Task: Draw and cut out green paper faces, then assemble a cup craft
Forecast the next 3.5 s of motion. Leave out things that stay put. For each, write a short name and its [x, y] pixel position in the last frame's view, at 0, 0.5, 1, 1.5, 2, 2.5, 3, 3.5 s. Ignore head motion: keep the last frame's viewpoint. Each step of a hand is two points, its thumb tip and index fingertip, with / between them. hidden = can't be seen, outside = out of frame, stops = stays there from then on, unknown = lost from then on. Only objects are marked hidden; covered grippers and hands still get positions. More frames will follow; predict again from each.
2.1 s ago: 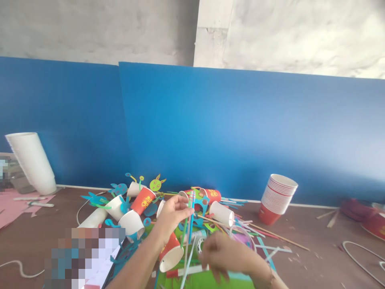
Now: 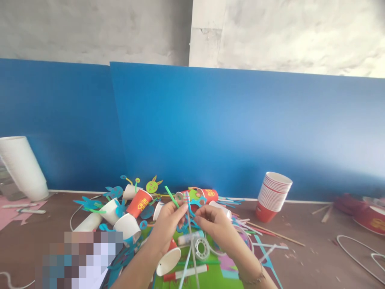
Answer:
red paper cup with a pierced bottom: [168, 257] [168, 257] [168, 257] [168, 257] [168, 257] [168, 252] [194, 234] [189, 230]
bundle of green, blue and pink straws: [189, 215] [195, 219] [193, 216] [195, 217] [208, 210] [215, 205] [242, 203] [208, 219]
left hand: [190, 203]/[188, 208] [200, 216]/[195, 222] [197, 208]/[194, 214] [201, 217]/[196, 222] [169, 249]/[189, 228] [153, 271]/[177, 231] [201, 251]/[190, 217] [198, 246]/[184, 217]
right hand: [194, 218]/[196, 220] [199, 209]/[199, 212] [198, 208]/[201, 219] [201, 205]/[202, 216] [206, 199]/[207, 205] [215, 194]/[215, 198] [240, 197]/[236, 197] [209, 219]/[204, 217]

